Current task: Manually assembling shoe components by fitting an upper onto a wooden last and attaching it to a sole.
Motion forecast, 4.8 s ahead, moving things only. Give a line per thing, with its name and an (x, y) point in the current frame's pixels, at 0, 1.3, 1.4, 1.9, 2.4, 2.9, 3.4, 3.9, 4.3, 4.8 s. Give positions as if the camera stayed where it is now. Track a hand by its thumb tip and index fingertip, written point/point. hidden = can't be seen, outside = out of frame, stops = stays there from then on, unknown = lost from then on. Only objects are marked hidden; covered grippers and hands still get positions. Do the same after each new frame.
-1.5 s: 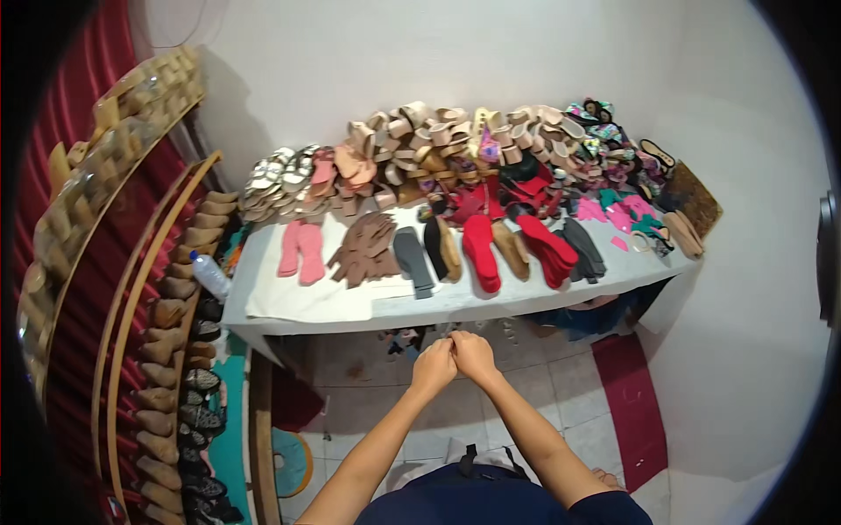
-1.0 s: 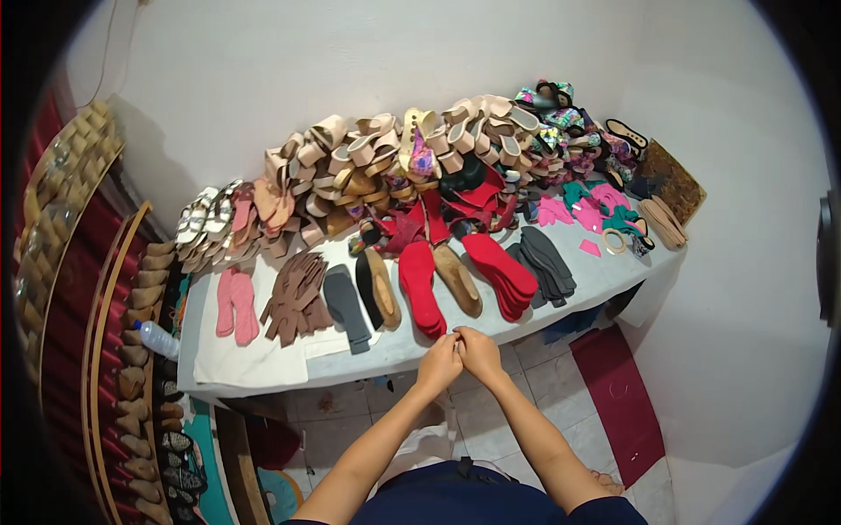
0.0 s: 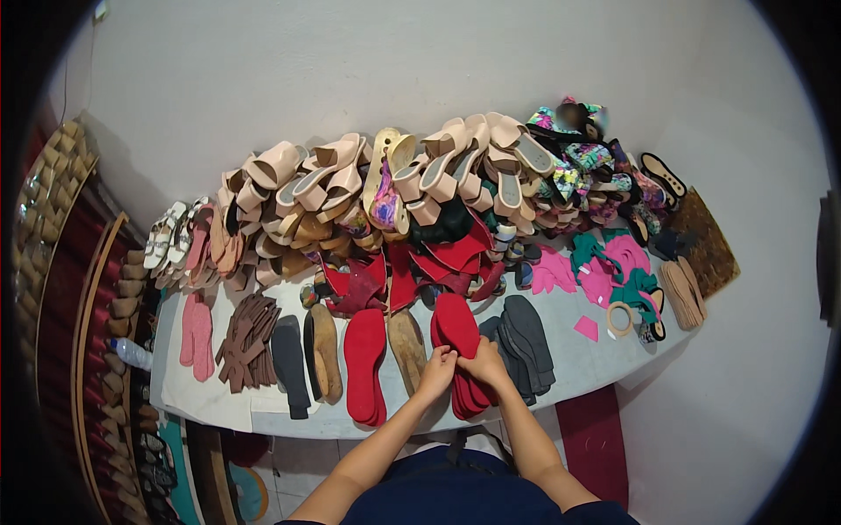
red insole: (461, 340) (371, 352) (367, 351) (368, 353) (383, 354) (388, 354) (417, 356) (446, 358) (458, 356) (454, 352)
wooden shoe last: (409, 350) (409, 350) (409, 350) (420, 357) (400, 358) (405, 355) (434, 360) (449, 359) (449, 359) (457, 353)
dark red patterned sandal upper: (489, 282) (489, 282) (489, 282) (489, 282) (489, 282) (489, 282) (489, 282) (489, 282) (485, 282) (513, 263)
left hand: (452, 350)/(448, 346) (343, 338)/(391, 339) (338, 337)/(384, 337) (342, 336)/(384, 340) (370, 339)/(400, 341) (376, 338)/(407, 338) (405, 339)/(442, 344) (422, 342)/(459, 345) (423, 344)/(462, 346) (431, 336)/(474, 340)
right hand: (457, 361)/(481, 342) (412, 350)/(422, 339) (404, 358)/(422, 337) (414, 374)/(432, 345) (387, 386)/(412, 349) (390, 377)/(417, 346) (446, 325)/(443, 322) (457, 323)/(451, 321) (485, 282)/(492, 280) (534, 275)/(530, 262)

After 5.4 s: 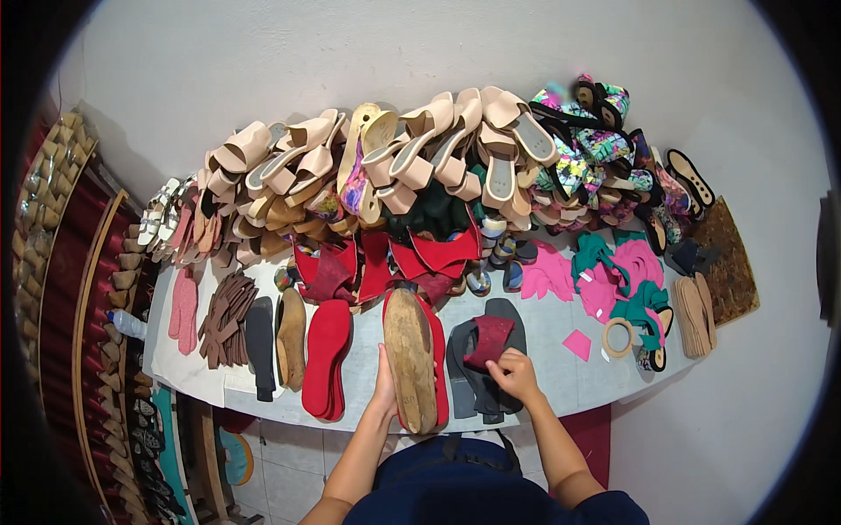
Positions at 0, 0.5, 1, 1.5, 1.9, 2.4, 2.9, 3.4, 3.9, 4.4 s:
red insole: (422, 361) (414, 365) (427, 380) (436, 391) (435, 390) (438, 380) stops
wooden shoe last: (411, 360) (428, 370) (442, 377) (451, 384) (452, 383) (453, 382) (455, 383) (459, 383) (455, 383) (451, 380)
dark red patterned sandal upper: (489, 343) (501, 342) (473, 332) (454, 348) (454, 344) (458, 341) (461, 346) (458, 335) (455, 322) (451, 331)
left hand: (377, 343)/(428, 349) (395, 350)/(443, 356) (412, 355)/(455, 361) (422, 364)/(462, 372) (416, 361)/(465, 368) (422, 360)/(462, 367) (425, 361)/(465, 367) (424, 361)/(460, 357) (424, 360)/(457, 358) (427, 362)/(458, 365)
right hand: (489, 367)/(502, 372) (508, 345)/(510, 322) (490, 332)/(477, 308) (458, 337)/(445, 322) (461, 335)/(455, 321) (484, 311)/(479, 298) (480, 321)/(480, 308) (470, 317)/(456, 296) (468, 324)/(471, 311) (465, 355)/(468, 347)

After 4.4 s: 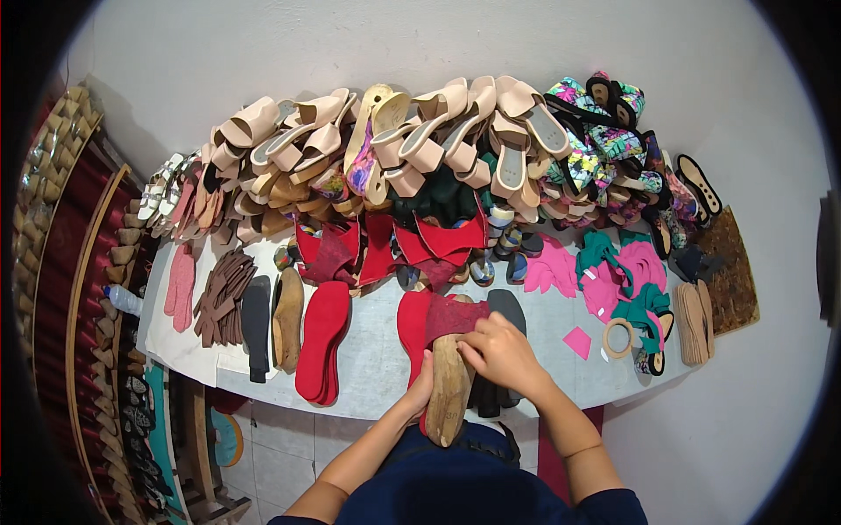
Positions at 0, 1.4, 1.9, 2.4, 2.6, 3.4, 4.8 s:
dark red patterned sandal upper: (455, 319) (448, 339) (452, 334) (447, 337) (450, 338) (452, 339) (460, 342)
left hand: (426, 350)/(458, 355) (417, 355)/(465, 366) (431, 362)/(444, 359) (424, 363)/(445, 363) (425, 360)/(447, 361) (423, 364)/(448, 363) (439, 376)/(451, 379)
right hand: (467, 344)/(471, 337) (489, 321)/(465, 317) (489, 318)/(462, 314) (486, 316)/(460, 311) (490, 315)/(459, 310) (490, 318)/(468, 312) (470, 305)/(455, 304)

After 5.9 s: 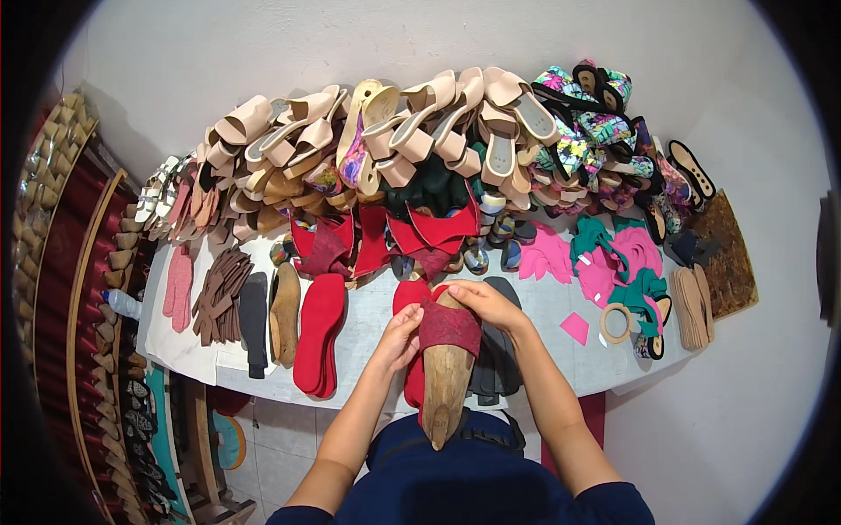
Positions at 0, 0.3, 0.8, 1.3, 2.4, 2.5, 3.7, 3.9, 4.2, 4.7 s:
left hand: (420, 310)/(428, 309) (424, 312)/(438, 307) (426, 311)/(450, 312) (432, 315)/(453, 314) (407, 308)/(422, 313) (406, 309)/(422, 315) (418, 315)/(442, 311) (409, 318)/(440, 315) (400, 298)/(437, 304) (422, 290)/(441, 296)

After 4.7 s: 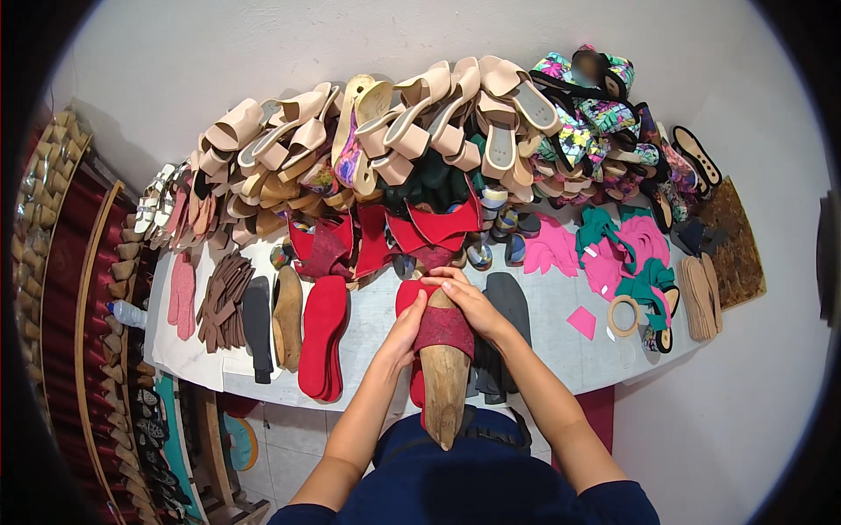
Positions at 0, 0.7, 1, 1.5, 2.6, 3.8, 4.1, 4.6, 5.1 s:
left hand: (423, 291)/(444, 295) (412, 295)/(424, 286) (411, 296)/(423, 287) (408, 297)/(419, 288) (412, 295)/(423, 286) (395, 307)/(419, 303) (399, 311)/(415, 307) (417, 313)/(427, 309) (413, 321)/(431, 314)
right hand: (447, 283)/(425, 283) (462, 299)/(460, 312) (458, 301)/(455, 314) (454, 298)/(451, 309) (448, 295)/(452, 321) (451, 304)/(437, 296) (455, 296)/(449, 304) (458, 296)/(453, 306) (463, 297)/(458, 305)

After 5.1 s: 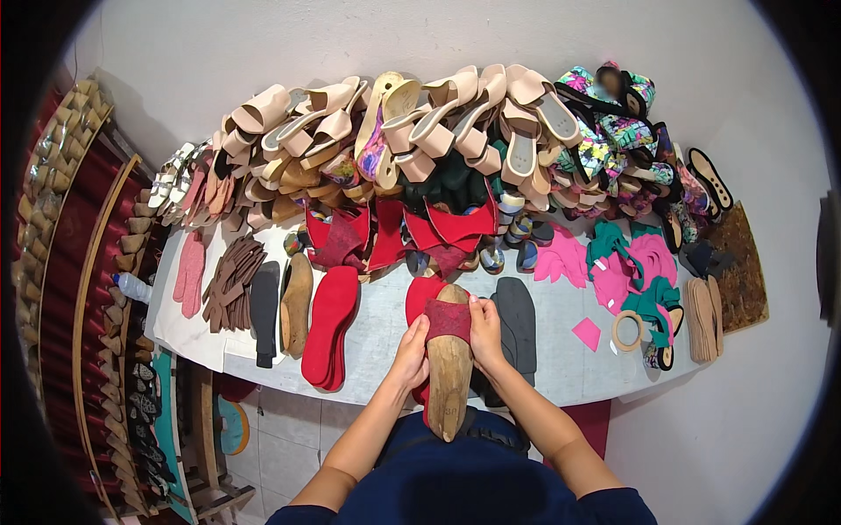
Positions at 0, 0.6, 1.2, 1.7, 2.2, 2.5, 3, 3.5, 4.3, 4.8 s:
dark red patterned sandal upper: (449, 320) (447, 321) (453, 321) (451, 321) (455, 320) (460, 320) (452, 323) (439, 322) stops
left hand: (422, 317)/(440, 312) (420, 354)/(434, 347) (430, 356)/(432, 347) (427, 358)/(428, 347) (434, 359)/(440, 351) (438, 359)/(449, 353) (419, 343)/(432, 340) (415, 285)/(440, 291) (405, 285)/(443, 290) (400, 293)/(441, 299)
right hand: (473, 297)/(467, 305) (472, 297)/(467, 306) (479, 298)/(474, 305) (476, 296)/(473, 306) (482, 295)/(478, 306) (488, 296)/(482, 303) (475, 296)/(474, 305) (461, 294)/(456, 303) (463, 301)/(448, 300) (458, 303)/(451, 292)

